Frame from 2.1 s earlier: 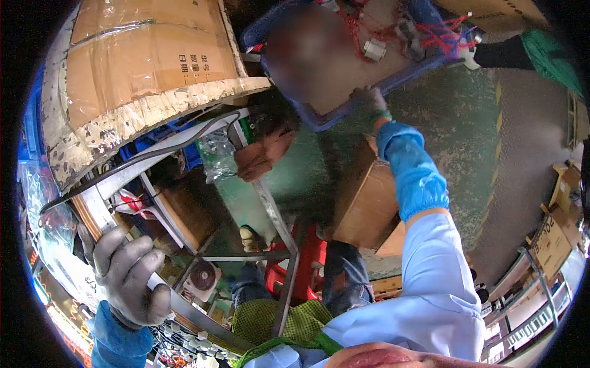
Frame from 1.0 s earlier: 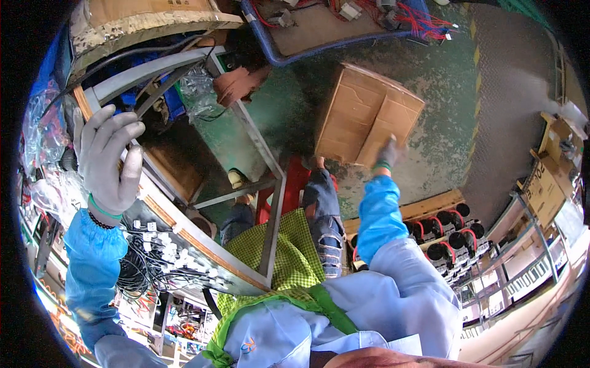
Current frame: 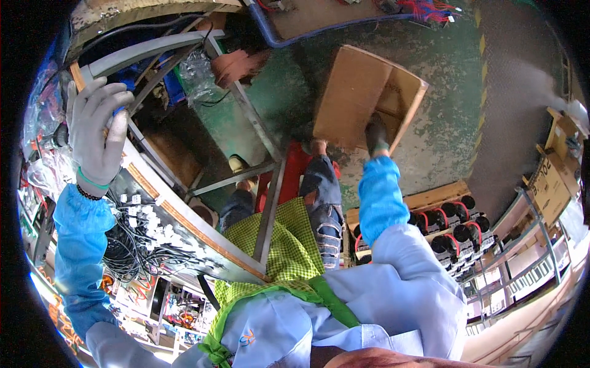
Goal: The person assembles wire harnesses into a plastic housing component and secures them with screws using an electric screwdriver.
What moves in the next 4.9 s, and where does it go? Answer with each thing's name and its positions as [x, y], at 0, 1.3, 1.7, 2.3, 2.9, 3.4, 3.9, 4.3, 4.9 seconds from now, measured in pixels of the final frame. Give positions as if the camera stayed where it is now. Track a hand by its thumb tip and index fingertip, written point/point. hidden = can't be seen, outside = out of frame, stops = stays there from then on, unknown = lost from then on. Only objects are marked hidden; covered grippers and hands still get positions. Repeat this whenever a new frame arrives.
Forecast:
small cardboard box: [369, 101] [370, 96] [364, 99] [384, 108] [381, 113] stops
white cylindrical housing: hidden hidden hidden hidden hidden [397, 97] [406, 102] [419, 111] [192, 302]
left hand: [117, 111]/[121, 94] [119, 107]/[124, 89] [116, 115]/[120, 100] [119, 101]/[125, 83] [113, 110]/[119, 92] [116, 118]/[118, 100] [126, 114]/[123, 102] [140, 102]/[137, 80] [198, 278]/[183, 264]
right hand: [362, 123]/[357, 117] [390, 53]/[394, 46] [362, 81]/[369, 72] [380, 130]/[386, 124] [387, 80]/[394, 80] [402, 75]/[410, 74] [400, 66]/[415, 64] [419, 120]/[425, 105] [208, 320]/[199, 272]

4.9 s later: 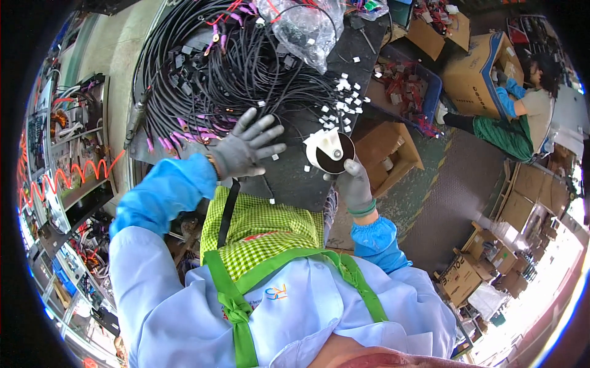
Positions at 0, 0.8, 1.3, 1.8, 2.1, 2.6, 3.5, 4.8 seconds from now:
white cylindrical housing: [330, 152] [285, 171] [281, 148] [277, 154] stops
left hand: [269, 166]/[287, 140] [293, 182]/[293, 147] [307, 182]/[319, 167] [323, 197]/[339, 181] [326, 200]/[341, 186] [324, 201]/[340, 190] [347, 137]/[353, 122] [330, 134]/[332, 126]
right hand: [352, 164]/[337, 142] [289, 171]/[299, 149] [357, 227]/[360, 215] [351, 225]/[354, 216] [339, 202]/[345, 195] [349, 193]/[352, 189] [396, 131]/[395, 129] [403, 94]/[403, 94]

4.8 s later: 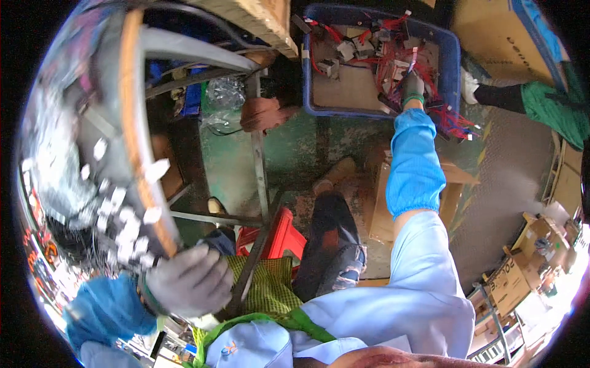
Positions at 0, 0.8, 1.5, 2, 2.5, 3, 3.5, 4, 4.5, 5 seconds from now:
white cylindrical housing: [159, 322] [159, 322] [159, 322] [159, 322] [164, 315] [156, 303] [155, 310] stops
red wire harness with grey connector: [406, 78] hidden hidden hidden [137, 263] [158, 274] [161, 267] stops

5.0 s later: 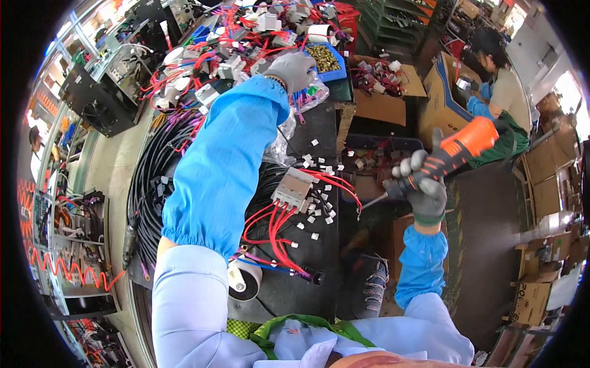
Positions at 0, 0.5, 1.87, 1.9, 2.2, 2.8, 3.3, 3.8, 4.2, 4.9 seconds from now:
orange electric screwdriver: [447, 156] [454, 214] [489, 306] [488, 308] [476, 306] [490, 264] [477, 242] [476, 264] [407, 312] [315, 311]
small brass screw: hidden hidden [357, 195] [354, 197] [334, 199] [379, 183] [378, 186] [346, 215] [240, 285] [209, 287]
short blue wire: hidden hidden hidden hidden hidden hidden hidden hidden [199, 240] [214, 260]
left hand: [311, 74]/[309, 65] [318, 64]/[324, 58] [332, 161]/[355, 180] [335, 167]/[357, 187] [320, 178]/[347, 198] [325, 130]/[319, 139] [293, 116]/[299, 114] outside [208, 242]/[209, 225] [231, 244]/[233, 236]
right hand: [426, 183]/[433, 132] [447, 226]/[465, 187] [476, 348]/[542, 278] [476, 348]/[541, 277] [460, 352]/[534, 276] [490, 298]/[528, 231] [478, 279]/[494, 220] [494, 296]/[506, 232] [402, 327]/[393, 261] [276, 328]/[327, 242]

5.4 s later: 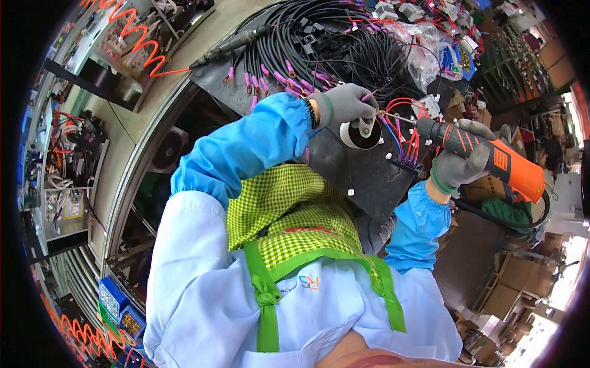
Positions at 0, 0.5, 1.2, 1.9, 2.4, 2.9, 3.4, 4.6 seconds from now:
white cylindrical housing: [360, 132] [360, 132] [361, 130] [365, 132] [366, 129] [369, 133] [372, 135] [363, 145]
orange electric screwdriver: [484, 155] [477, 167] [477, 148] [474, 146] [461, 132] [459, 125] [458, 117] [505, 229]
small brass screw: [380, 112] [380, 115] [369, 120] [365, 126] [362, 131] [368, 132] [371, 132] hidden
short blue wire: [318, 131] [320, 142] [280, 97] [293, 108] [293, 115] [300, 125] [309, 106] hidden
left hand: [373, 115]/[373, 115] [374, 116]/[377, 117] [356, 118]/[350, 104] [360, 128]/[359, 117] [356, 136]/[358, 127] [370, 157]/[366, 107] [364, 157]/[376, 116] [373, 148]/[378, 114]
right hand: [483, 147]/[498, 126] [477, 160]/[474, 133] [478, 144]/[494, 118] [468, 136]/[493, 112] [438, 115]/[448, 105] [414, 114]/[426, 99] [408, 109]/[423, 87] [488, 221]/[518, 193]

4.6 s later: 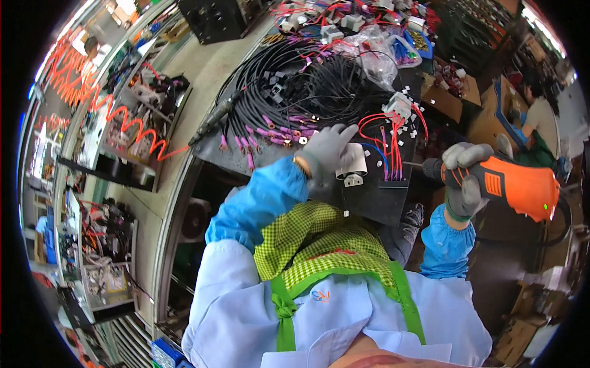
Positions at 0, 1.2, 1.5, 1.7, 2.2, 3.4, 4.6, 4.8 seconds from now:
white cylindrical housing: [351, 163] [342, 144] [343, 142] [344, 144] [352, 151] [350, 159] hidden hidden
orange electric screwdriver: [493, 179] [420, 122] [397, 168] [385, 172] [390, 177] [400, 164] [496, 144] [493, 143]
left hand: [360, 162]/[354, 131] [348, 136]/[346, 137] [347, 129]/[350, 136] [348, 131]/[351, 138] [358, 133]/[363, 141] [359, 152]/[361, 145] [414, 50]/[415, 47] [415, 50]/[415, 47]
right hand: [470, 180]/[493, 138] [412, 133]/[405, 110] [398, 188]/[382, 165] [384, 189]/[372, 172] [386, 193]/[383, 182] [406, 161]/[386, 145] [484, 160]/[514, 136] [483, 156]/[509, 135]

